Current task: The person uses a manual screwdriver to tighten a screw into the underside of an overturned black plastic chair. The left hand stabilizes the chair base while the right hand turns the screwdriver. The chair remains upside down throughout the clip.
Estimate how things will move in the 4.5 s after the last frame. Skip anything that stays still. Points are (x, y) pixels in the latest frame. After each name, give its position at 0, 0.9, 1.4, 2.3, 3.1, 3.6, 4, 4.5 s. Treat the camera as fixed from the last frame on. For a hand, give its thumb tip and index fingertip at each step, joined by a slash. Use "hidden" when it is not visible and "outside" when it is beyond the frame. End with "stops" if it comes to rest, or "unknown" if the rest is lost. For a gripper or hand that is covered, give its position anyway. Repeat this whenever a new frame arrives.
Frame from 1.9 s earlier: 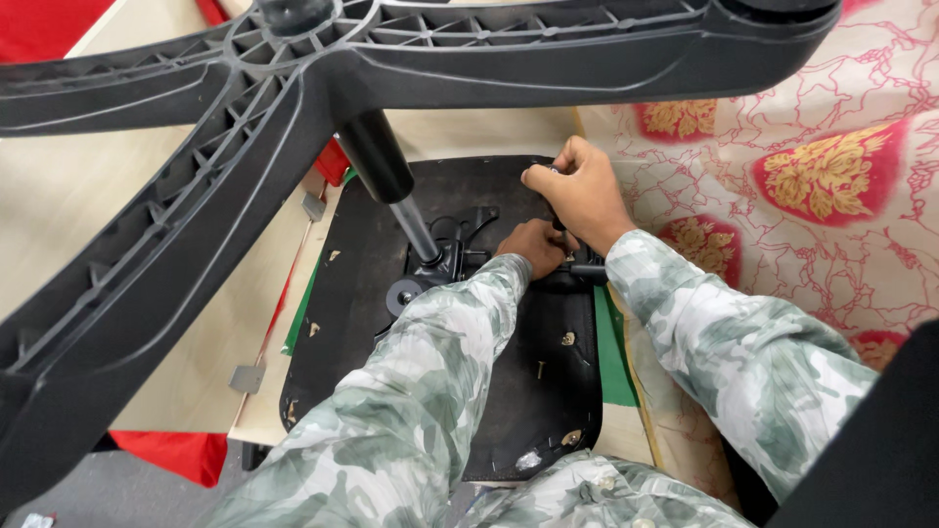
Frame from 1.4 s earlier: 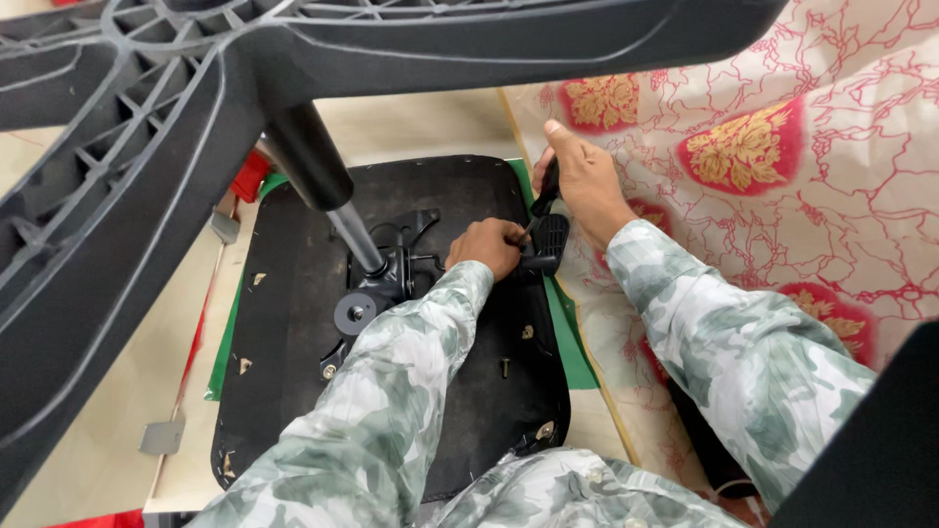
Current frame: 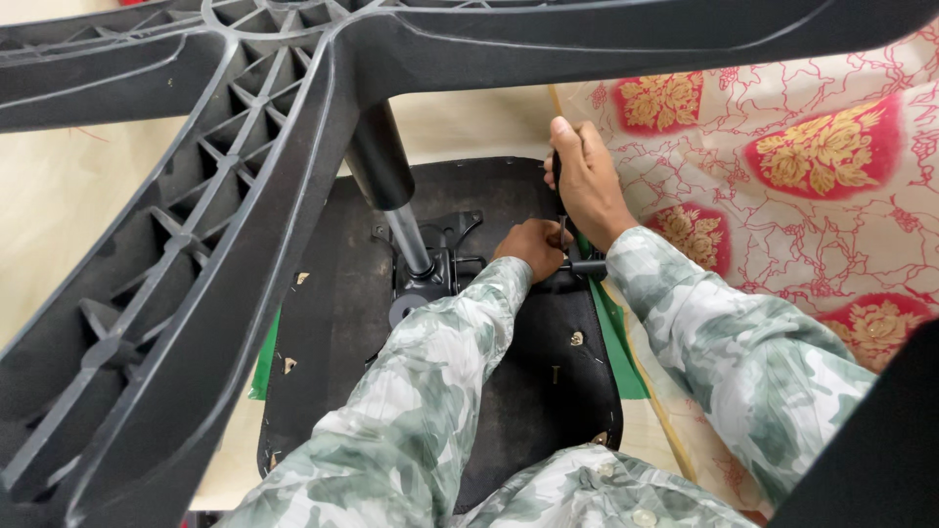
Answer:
right hand: (561, 125)/(551, 146) (557, 126)/(541, 160) (577, 127)/(561, 148) (579, 116)/(548, 139) (569, 113)/(553, 150) (562, 136)/(572, 147) (561, 133)/(549, 149) (565, 120)/(539, 147)

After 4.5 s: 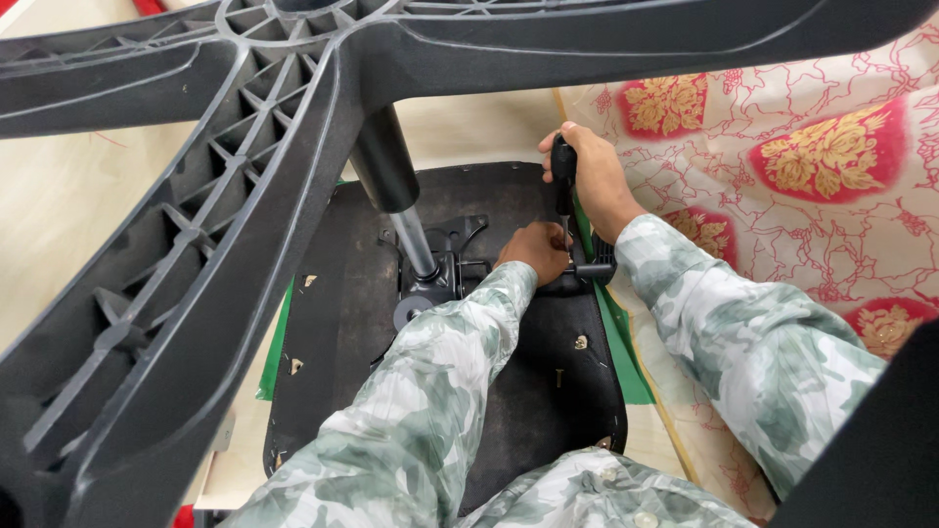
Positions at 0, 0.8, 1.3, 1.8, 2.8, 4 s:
black-handled screwdriver: (563, 194) (566, 205) (574, 197) (573, 203) (589, 206) (572, 192)
right hand: (570, 125)/(545, 152) (554, 124)/(554, 166) (578, 129)/(576, 145) (568, 132)/(560, 161) (558, 140)/(572, 152) (557, 141)/(551, 164)

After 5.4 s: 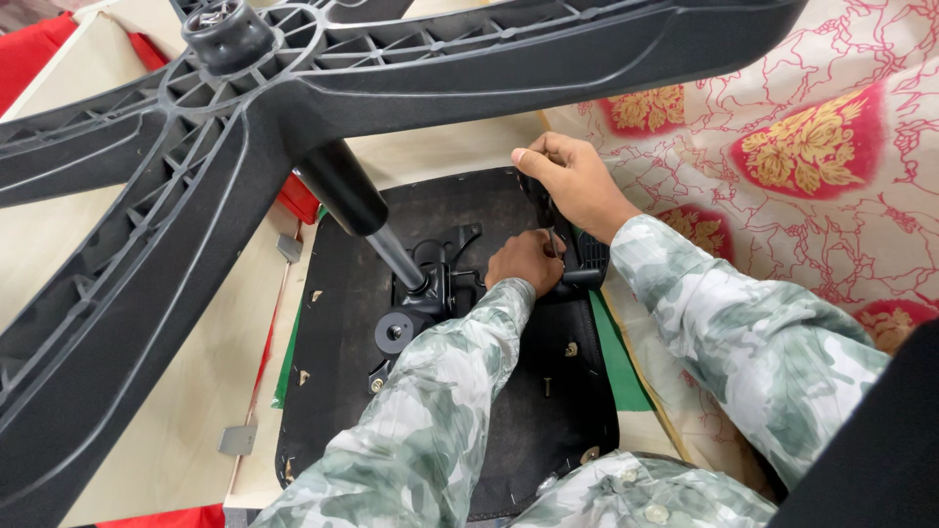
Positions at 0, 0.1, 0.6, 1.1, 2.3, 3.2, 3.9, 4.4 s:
right hand: (518, 156)/(523, 174) (520, 156)/(535, 168) (523, 149)/(522, 178) (524, 143)/(512, 173) (538, 140)/(525, 169) (520, 145)/(524, 180) (520, 160)/(509, 191) (514, 170)/(523, 184)

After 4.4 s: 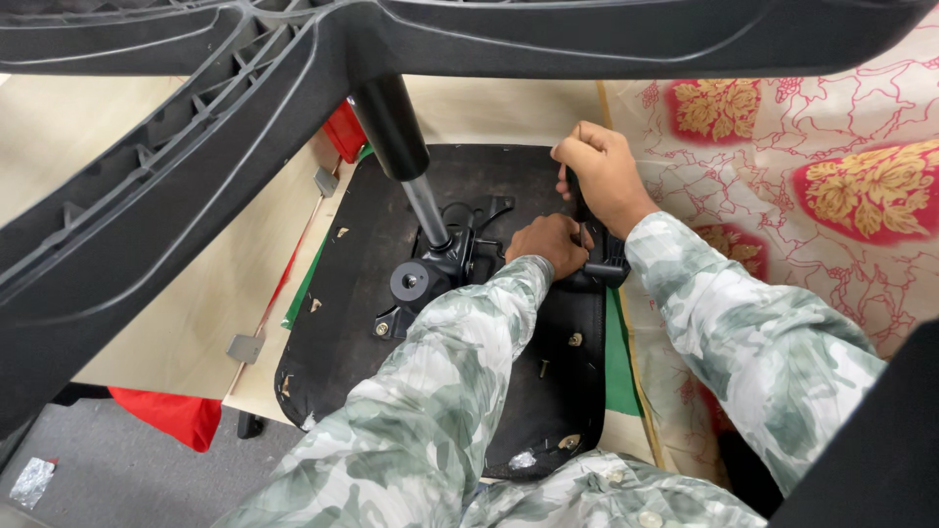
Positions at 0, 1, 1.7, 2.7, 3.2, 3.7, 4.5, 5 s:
right hand: (559, 147)/(565, 163) (572, 130)/(574, 149) (558, 125)/(560, 169) (574, 143)/(552, 152) (568, 116)/(562, 154) (561, 138)/(572, 154) (563, 119)/(561, 159) (572, 128)/(562, 157)

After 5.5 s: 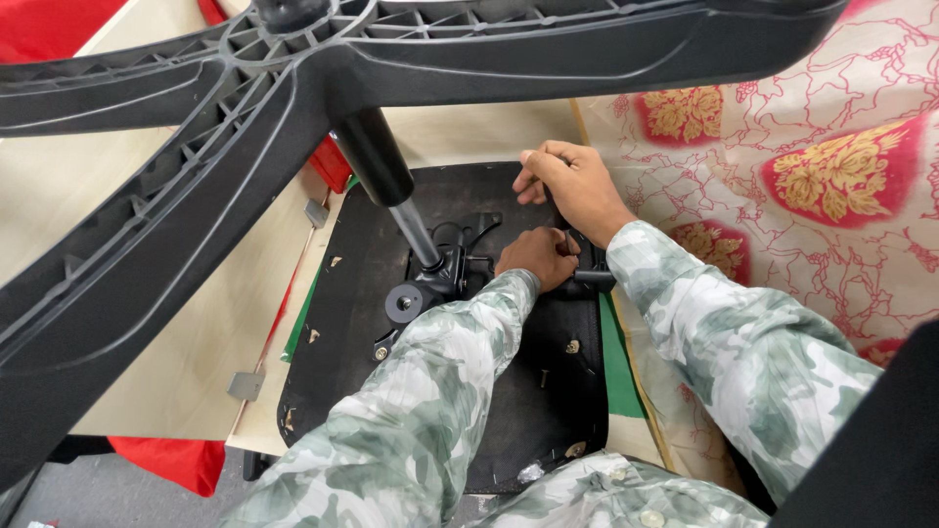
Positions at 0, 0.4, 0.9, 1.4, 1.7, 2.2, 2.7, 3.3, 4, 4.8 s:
right hand: (529, 156)/(527, 180) (561, 141)/(542, 169) (539, 156)/(551, 168) (537, 137)/(531, 173) (535, 160)/(532, 175) (535, 159)/(517, 165) (555, 151)/(543, 170) (569, 138)/(564, 175) (542, 170)/(557, 182) (552, 143)/(542, 159)

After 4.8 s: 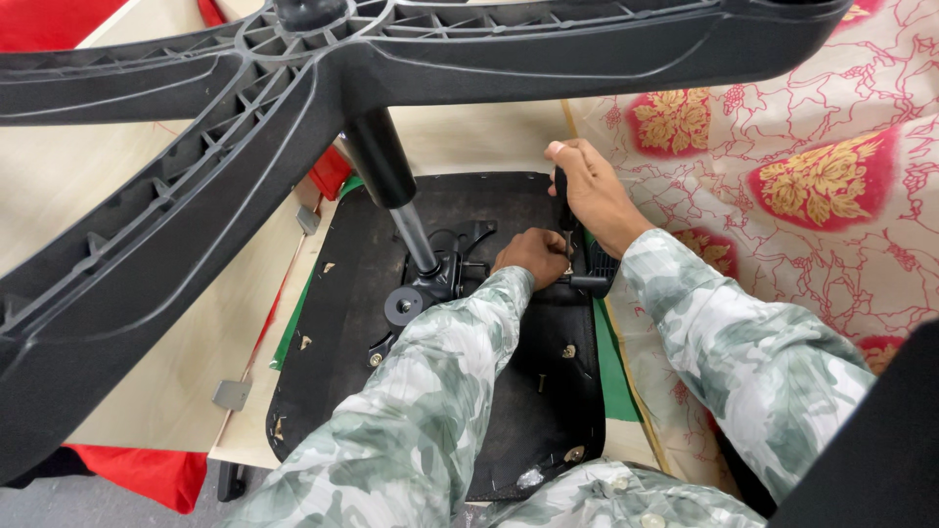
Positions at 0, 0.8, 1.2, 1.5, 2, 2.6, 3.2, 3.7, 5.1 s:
right hand: (557, 148)/(546, 164) (552, 163)/(535, 177) (566, 143)/(547, 164) (543, 171)/(552, 184) (547, 166)/(521, 176) (572, 154)/(553, 171) (555, 180)/(556, 188) (580, 137)/(569, 177) (574, 153)/(555, 177)

